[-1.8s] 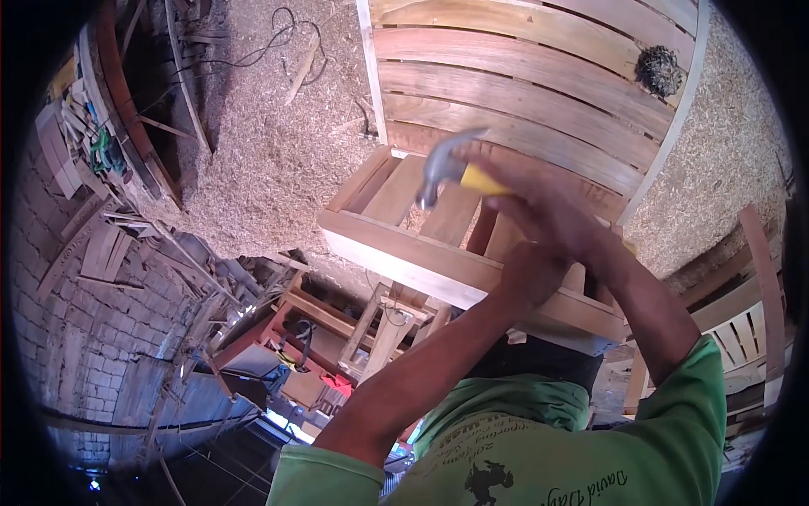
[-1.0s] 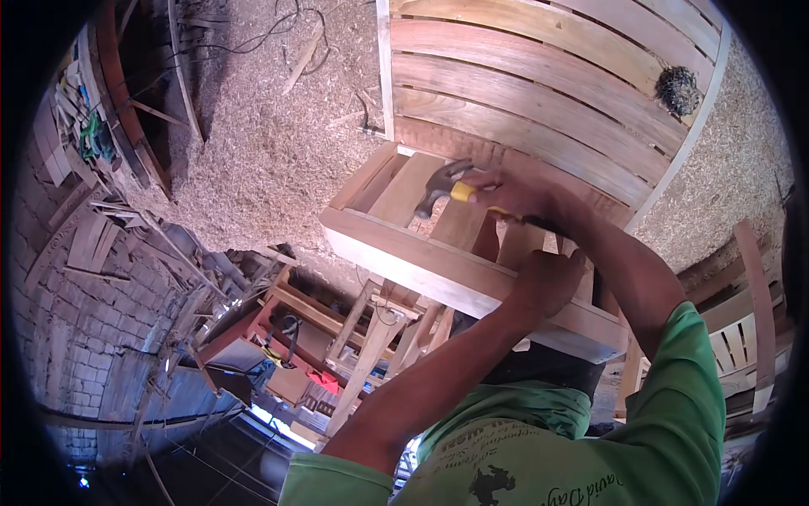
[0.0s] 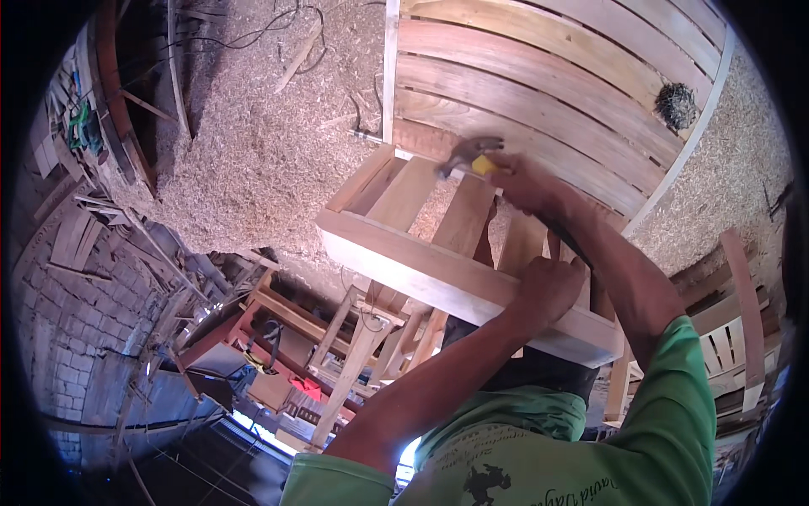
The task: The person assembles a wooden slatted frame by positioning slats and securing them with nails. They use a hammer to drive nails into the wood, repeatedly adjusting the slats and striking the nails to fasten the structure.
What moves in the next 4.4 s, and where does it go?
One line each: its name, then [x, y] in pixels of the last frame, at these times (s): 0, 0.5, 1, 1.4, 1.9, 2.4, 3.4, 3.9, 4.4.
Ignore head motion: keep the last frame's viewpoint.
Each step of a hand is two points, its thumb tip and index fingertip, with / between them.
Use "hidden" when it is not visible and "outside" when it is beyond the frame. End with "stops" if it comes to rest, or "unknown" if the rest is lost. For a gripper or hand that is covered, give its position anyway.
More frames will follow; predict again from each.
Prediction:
claw hammer with yellow and black handle: [488, 168] [474, 181] [464, 213] [467, 193] [658, 230] [631, 306] [632, 304] [633, 293] [628, 290]
left hand: [572, 276]/[568, 267] [573, 282]/[569, 271] [575, 276]/[570, 262] [569, 281]/[567, 275] [453, 242]/[440, 237] [465, 174]/[447, 170] [419, 227]/[396, 227] [382, 198]/[370, 202] [367, 198]/[361, 193]
right hand: [477, 200]/[464, 182] [482, 195]/[470, 180] [478, 209]/[464, 197] [471, 223]/[458, 203] [648, 244]/[659, 214] [624, 305]/[633, 298] [629, 304]/[638, 292] [631, 302]/[636, 290] [622, 297]/[633, 286]

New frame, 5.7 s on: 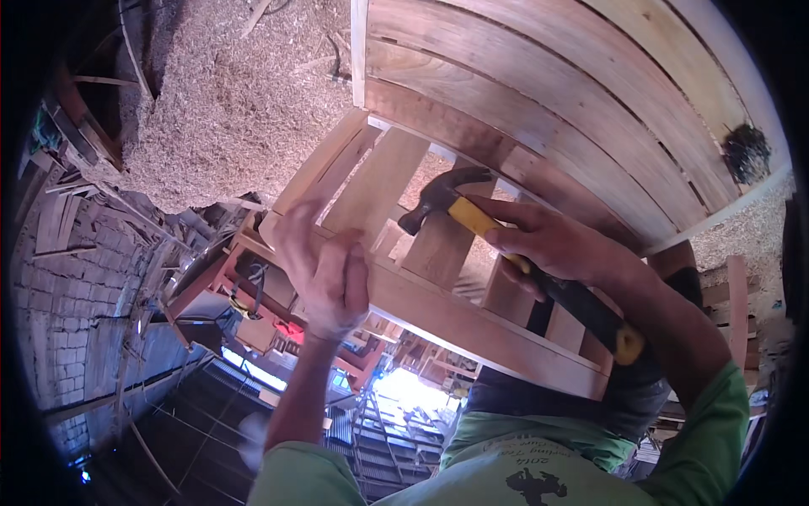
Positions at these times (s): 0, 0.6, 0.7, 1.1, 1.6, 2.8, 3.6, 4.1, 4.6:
claw hammer with yellow and black handle: [493, 234] [489, 195] [484, 188] [460, 240] [456, 161] [671, 350] [683, 344] [711, 333] [697, 327]
small metal nail: hidden hidden hidden hidden hidden hidden [703, 121] [718, 132] [732, 143]
left hand: [354, 252]/[360, 232] [326, 272]/[302, 222] [328, 275]/[300, 223] [321, 281]/[310, 227] [312, 295]/[286, 235] [328, 207]/[312, 208] [725, 131]/[713, 110] [723, 109]/[715, 108] [735, 142]/[725, 126]
right hand: [491, 233]/[470, 204] [490, 197]/[475, 196] [476, 213]/[462, 207] [464, 218]/[452, 217] [452, 152]/[440, 156] [661, 362]/[674, 309] [681, 349]/[695, 313] [711, 338]/[717, 307] [695, 335]/[704, 304]

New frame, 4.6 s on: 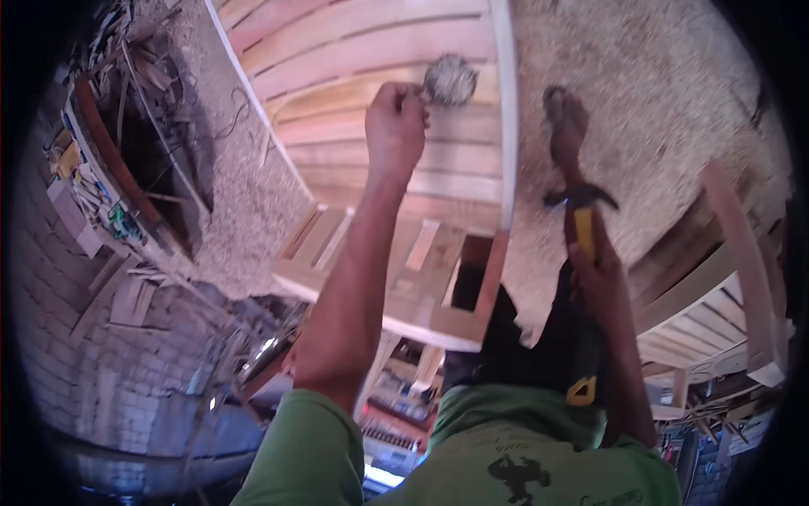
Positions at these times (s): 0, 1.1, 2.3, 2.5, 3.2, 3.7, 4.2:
claw hammer with yellow and black handle: [585, 247] [401, 252] [393, 255] [395, 256] [489, 249] [487, 245] [484, 245]
small metal nail: [423, 99] [357, 287] [362, 287] [360, 284] hidden hidden hidden
small metal nail: hidden hidden hidden hidden [418, 111] [413, 119] [407, 129]
left hand: [410, 101]/[411, 97] [356, 282]/[354, 287] [359, 283]/[356, 290] [356, 287]/[354, 292] [419, 85]/[415, 90] [410, 91]/[417, 72] [403, 146]/[398, 133]
right hand: [573, 253]/[592, 221] [408, 262]/[416, 261] [398, 248]/[394, 253] [400, 260]/[398, 261] [496, 254]/[487, 235] stops

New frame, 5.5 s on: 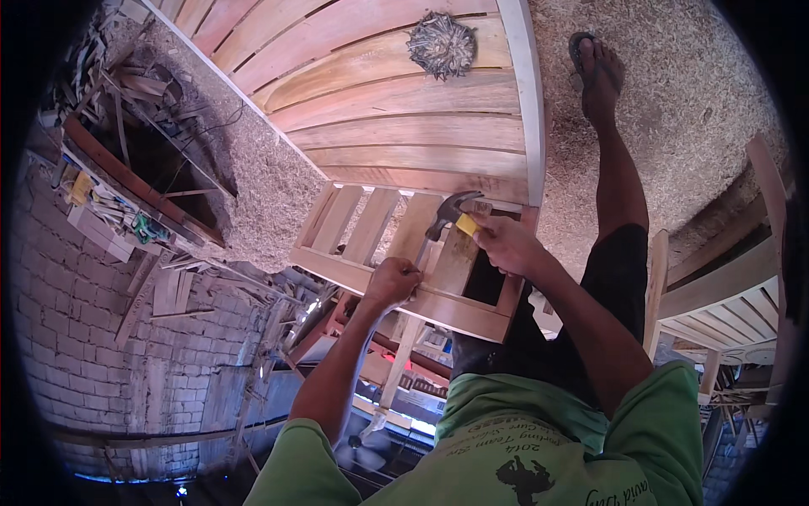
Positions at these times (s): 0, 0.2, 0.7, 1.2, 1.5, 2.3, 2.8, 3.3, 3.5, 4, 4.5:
claw hammer with yellow and black handle: [470, 228] [470, 227] [467, 236] [468, 238] [516, 221] [546, 243] [530, 253] [533, 242] [529, 239] [522, 251] [518, 259]
small metal nail: hidden hidden hidden hidden hidden [447, 269] [469, 293] stops
left hand: [421, 276]/[417, 282] [419, 276]/[417, 282] [421, 277]/[417, 283] [422, 276]/[422, 282] [381, 148]/[387, 155] [445, 259]/[443, 255] [470, 287]/[466, 291] stops
right hand: [477, 235]/[469, 220] [475, 237]/[466, 225] [471, 242]/[459, 228] [475, 244]/[465, 231] [520, 231]/[512, 208] [554, 257]/[544, 232] [540, 263]/[527, 239] [544, 251]/[530, 230] [538, 249]/[526, 232] [531, 254]/[519, 239] [531, 266]/[519, 253]

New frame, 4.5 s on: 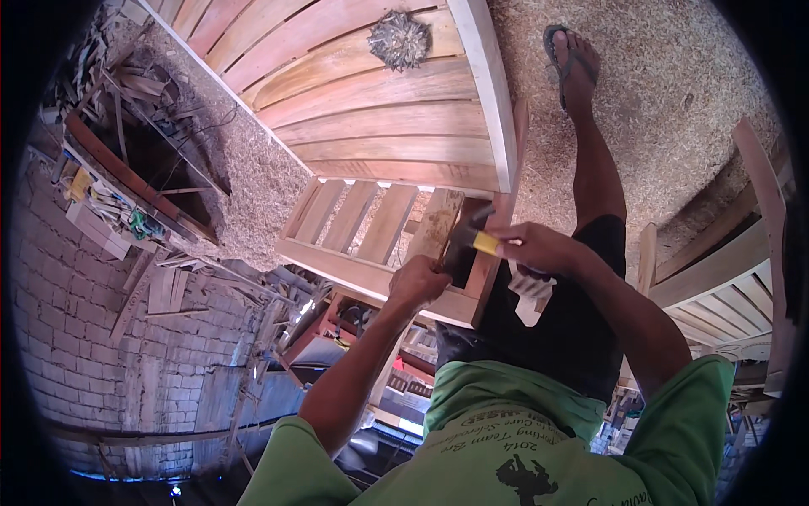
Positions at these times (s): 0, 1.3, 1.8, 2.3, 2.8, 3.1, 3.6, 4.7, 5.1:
claw hammer with yellow and black handle: [489, 244] [554, 251] [543, 244] [473, 224] [359, 239] [365, 205] [395, 214] [390, 189] [389, 228]
left hand: [446, 280]/[437, 282] [503, 281]/[458, 287] [508, 289]/[465, 288] [508, 288]/[475, 278] [503, 272]/[490, 228] [504, 266]/[498, 251] [506, 272]/[500, 278] [510, 277]/[510, 281] [507, 273]/[506, 277]
right hand: [501, 249]/[492, 238] [552, 260]/[556, 233] [541, 254]/[547, 227] [480, 242]/[472, 200] [379, 252]/[360, 228] [374, 218]/[353, 190] [389, 215]/[394, 209] [384, 217]/[396, 209] [385, 222]/[396, 212]

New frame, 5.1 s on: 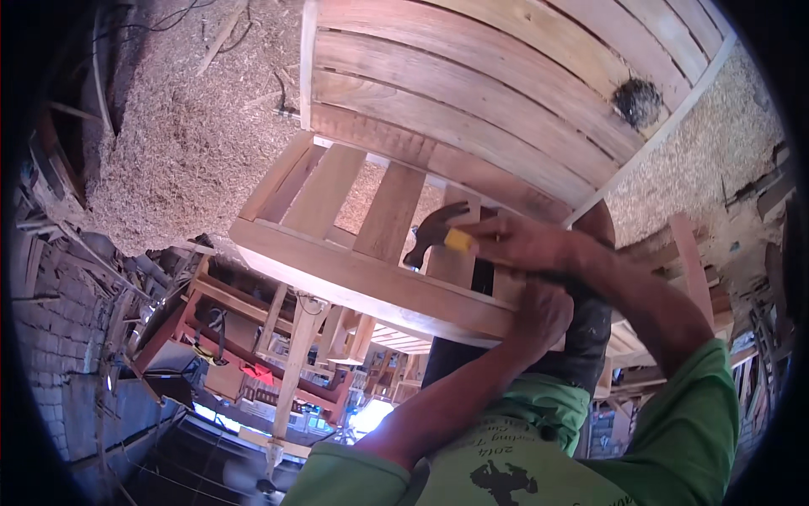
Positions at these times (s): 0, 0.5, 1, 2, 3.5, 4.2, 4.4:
claw hammer with yellow and black handle: [464, 242] [464, 245] [513, 222] [535, 227] [526, 241] [526, 251] [529, 265]
left hand: [563, 302]/[555, 306] [565, 299]/[559, 302] [555, 302]/[551, 287] [568, 291]/[556, 269] [566, 292]/[561, 266] [564, 295]/[553, 277] [564, 298]/[553, 286]
right hand: [477, 236]/[464, 222] [477, 233]/[461, 209] [519, 230]/[502, 210] [537, 241]/[521, 224] [533, 251]/[520, 230] [533, 261]/[516, 244] [539, 270]/[518, 251]

